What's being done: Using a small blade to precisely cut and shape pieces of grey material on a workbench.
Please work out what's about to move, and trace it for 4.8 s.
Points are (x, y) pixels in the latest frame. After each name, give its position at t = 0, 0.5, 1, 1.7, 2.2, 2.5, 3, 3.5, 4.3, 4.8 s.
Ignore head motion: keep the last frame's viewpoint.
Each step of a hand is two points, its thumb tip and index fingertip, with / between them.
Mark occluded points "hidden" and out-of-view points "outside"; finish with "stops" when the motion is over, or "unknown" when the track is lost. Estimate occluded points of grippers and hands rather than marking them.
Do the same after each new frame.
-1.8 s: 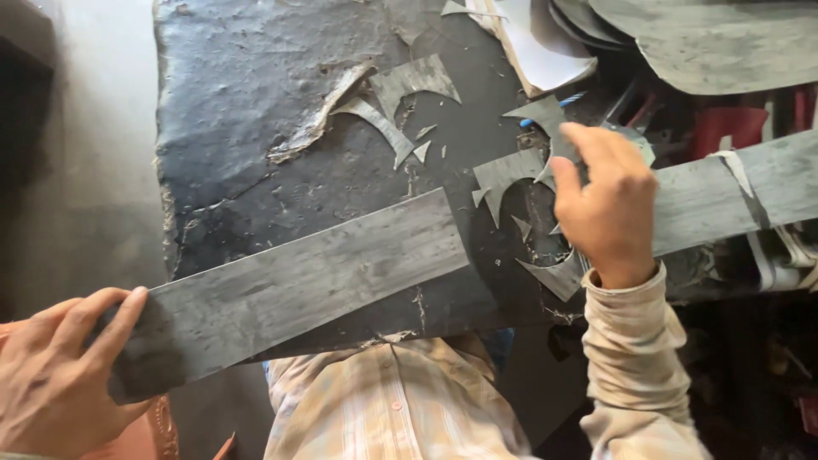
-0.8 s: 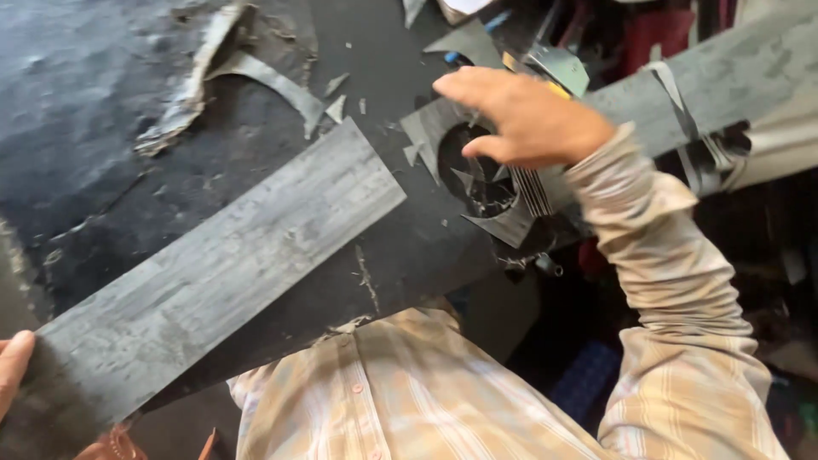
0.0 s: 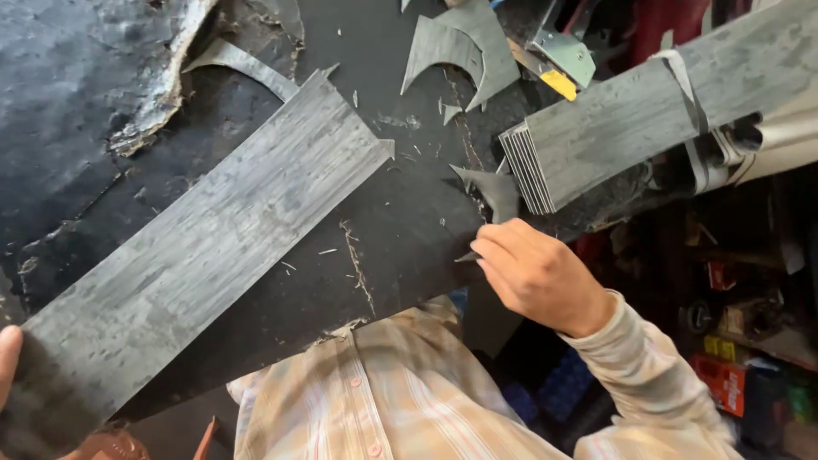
long grey wood-grain strip: (228, 275) (278, 281) (272, 278) (245, 266) (238, 263) (234, 271) (245, 274) (241, 276) (243, 273) (256, 266)
wide pointed grey offcut: (496, 194) (470, 112) (417, 206) (427, 195) (553, 47) (528, 60) stops
narrow curved grey offcut: (253, 68) (253, 68) (253, 68) (253, 68) (253, 68) (253, 68) (260, 108) (427, 204) (427, 191) (432, 175)
right hand: (484, 266)/(478, 245) (561, 133)/(566, 122) (420, 279)/(429, 263) (422, 255)/(450, 242) (524, 148)/(536, 140) (491, 172)/(492, 166) (307, 132)/(309, 104) (460, 224)/(465, 221) (437, 224)/(445, 219) (439, 228)/(444, 215)

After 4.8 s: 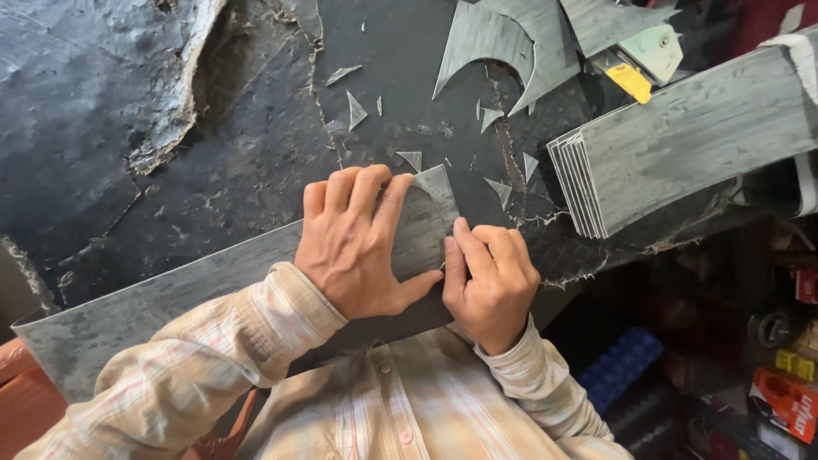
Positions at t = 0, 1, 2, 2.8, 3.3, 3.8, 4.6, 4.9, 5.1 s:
long grey wood-grain strip: (240, 266) (227, 270) (298, 283) (298, 283) (298, 283) (298, 283) (285, 301) stops
narrow curved grey offcut: (445, 204) (447, 217) (452, 226) (463, 225) (464, 229) (453, 230) stops
small blade with yellow grip: (622, 77) (622, 77) (622, 77) (622, 77) (622, 77) (537, 132) (421, 207) stops
left hand: (431, 274)/(404, 177) (427, 285)/(399, 187) (436, 188)/(425, 158) (427, 196)/(443, 193) (421, 199)/(442, 203) (416, 205)/(438, 207) (422, 199)/(449, 207) (419, 201)/(446, 207) (421, 200)/(443, 205)
right hand: (452, 236)/(460, 223) (464, 261)/(441, 201) (457, 271)/(440, 207) (466, 270)/(471, 252) (486, 254)/(492, 239) (603, 97)/(606, 91) (438, 212)/(443, 206) stops

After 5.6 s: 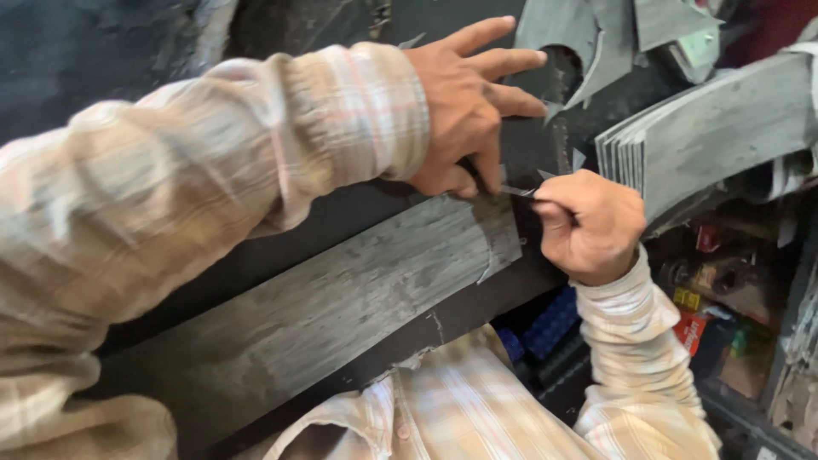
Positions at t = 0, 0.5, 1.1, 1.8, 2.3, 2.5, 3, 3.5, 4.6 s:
long grey wood-grain strip: (326, 313) (374, 279) (380, 277) (376, 273) (368, 277) (364, 278) (361, 283) (369, 280) (369, 278)
narrow curved grey offcut: (498, 227) (524, 225) (524, 225) (528, 213) (506, 232) (509, 236) (508, 240) (513, 239) (513, 196)
small blade with yellow grip: (524, 193) (565, 226) (549, 224) (570, 215) (509, 201) (502, 196) (505, 196) (519, 195) (518, 209)
left hand: (453, 193)/(491, 194) (464, 191)/(503, 182) (476, 191)/(507, 180) (471, 189)/(504, 177) (467, 179)/(501, 173) (465, 176)/(497, 176) (462, 182)/(493, 175) (467, 186)/(500, 175) (463, 184)/(500, 175)
right hand: (519, 201)/(533, 200) (526, 264)/(552, 237) (521, 264)/(538, 236) (548, 250)/(551, 219) (521, 208)/(516, 195) (520, 201)/(512, 186) (529, 216)/(518, 190) (541, 212)/(532, 188) (535, 230)/(530, 207)

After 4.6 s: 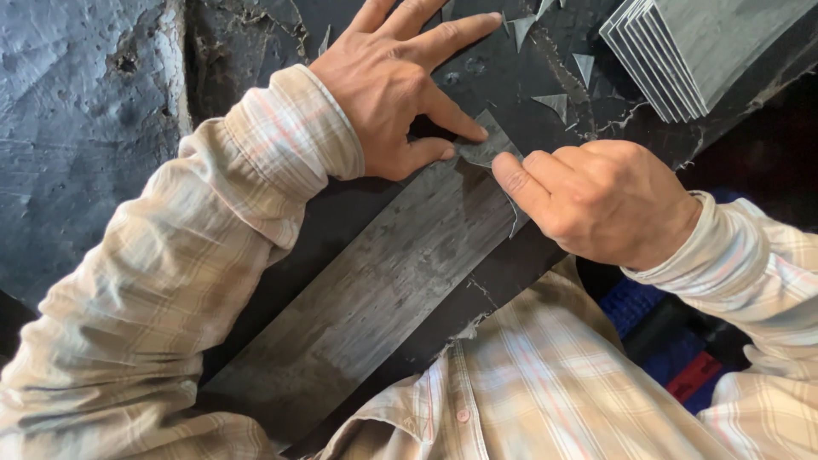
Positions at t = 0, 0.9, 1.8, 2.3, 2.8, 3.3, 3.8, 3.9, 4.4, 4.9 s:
long grey wood-grain strip: (377, 275) (371, 269) (386, 257) (384, 253) (380, 252) (393, 244) (390, 242) (385, 239) (379, 238) (373, 248)
narrow curved grey offcut: (496, 148) (509, 156) (520, 146) (515, 141) (511, 142) (520, 132) (510, 119) (508, 116) (502, 115) (482, 46)
small blade with yellow grip: (486, 166) (508, 173) (529, 180) (529, 187) (526, 198) (532, 199) (527, 208) (526, 205) (517, 213) (524, 158)
left hand: (437, 155)/(472, 131) (440, 148)/(476, 122) (453, 127)/(473, 95) (453, 121)/(474, 90) (443, 125)/(476, 91) (447, 111)/(477, 81) (441, 111)/(465, 75) (443, 111)/(465, 72) (438, 108)/(458, 75) (437, 71)/(459, 31)
right hand: (524, 180)/(510, 157) (549, 191)/(532, 170) (555, 211)/(549, 180) (543, 214)/(545, 190) (530, 224)/(539, 201) (533, 225)/(545, 215) (528, 227)/(535, 241) (525, 226)/(533, 241) (518, 234)/(524, 242) (534, 160)/(516, 157)

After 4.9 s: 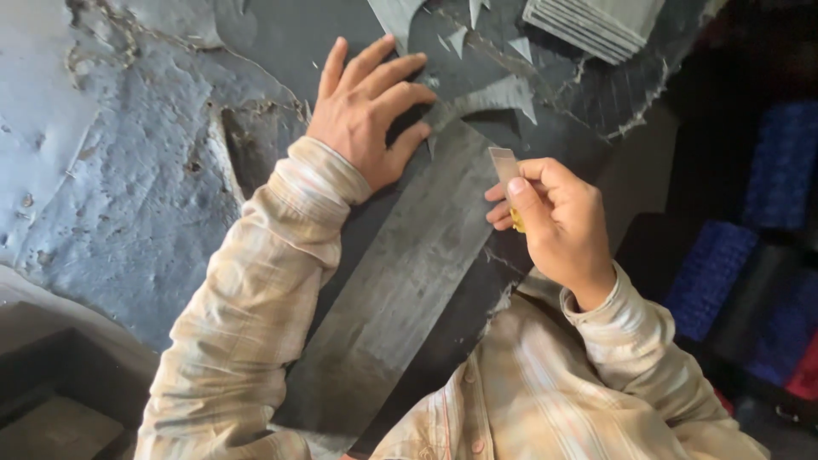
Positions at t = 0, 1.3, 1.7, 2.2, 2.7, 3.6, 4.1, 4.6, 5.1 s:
long grey wood-grain strip: (403, 284) (381, 323) (384, 318) (384, 322) (355, 324) (382, 357) (388, 352) (393, 339) (394, 342)
small blade with yellow grip: (509, 179) (414, 179) (419, 177) hidden hidden hidden hidden hidden hidden
left hand: (420, 131)/(427, 98) (410, 245)/(441, 135) (415, 247)/(444, 137) (414, 249)/(437, 138) (385, 244)/(405, 137) (401, 263)/(421, 164) (416, 280)/(444, 169) (416, 276)/(447, 166) (420, 274)/(448, 167)
right hand: (515, 179)/(504, 179) (424, 173)/(412, 167) (431, 164)/(416, 162) (431, 167)/(414, 169) (430, 157)/(401, 156) (440, 162)/(422, 166) (427, 200)/(417, 200) (446, 205)/(415, 200) (456, 200)/(426, 193)

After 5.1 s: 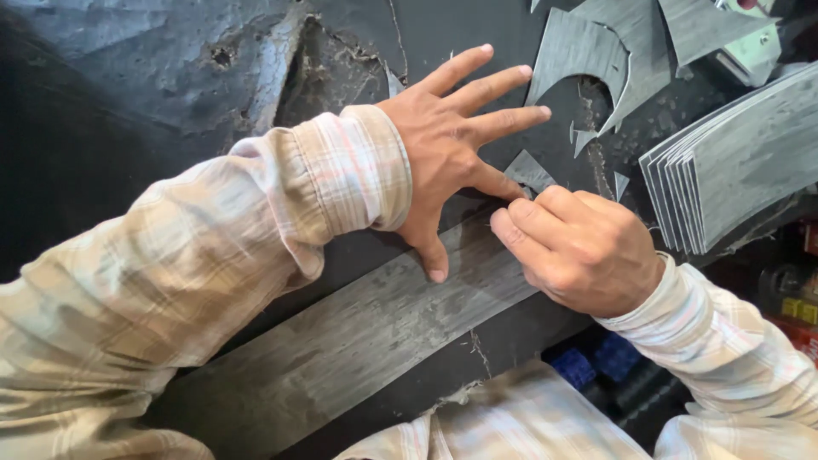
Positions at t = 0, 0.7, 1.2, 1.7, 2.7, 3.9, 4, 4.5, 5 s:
long grey wood-grain strip: (358, 339) (364, 339) (367, 329) (379, 323) (399, 317) (410, 308) (410, 309) (409, 307) (418, 302)
small blade with yellow grip: hidden hidden (522, 226) (536, 233) (554, 262) (556, 287) (555, 289) (554, 296) (586, 288)
left hand: (428, 283)/(520, 198) (430, 282)/(517, 199) (432, 280)/(524, 193) (439, 273)/(535, 190) (452, 269)/(543, 190) (461, 260)/(551, 175) (461, 259)/(554, 175) (462, 257)/(550, 174) (471, 256)/(555, 176)
right hand: (522, 238)/(503, 214) (534, 230)/(520, 216) (540, 234)/(534, 224) (547, 244)/(548, 231) (557, 272)/(567, 264) (552, 296)/(566, 308) (553, 298)/(566, 312) (547, 305)/(560, 318) (579, 303)/(591, 307)

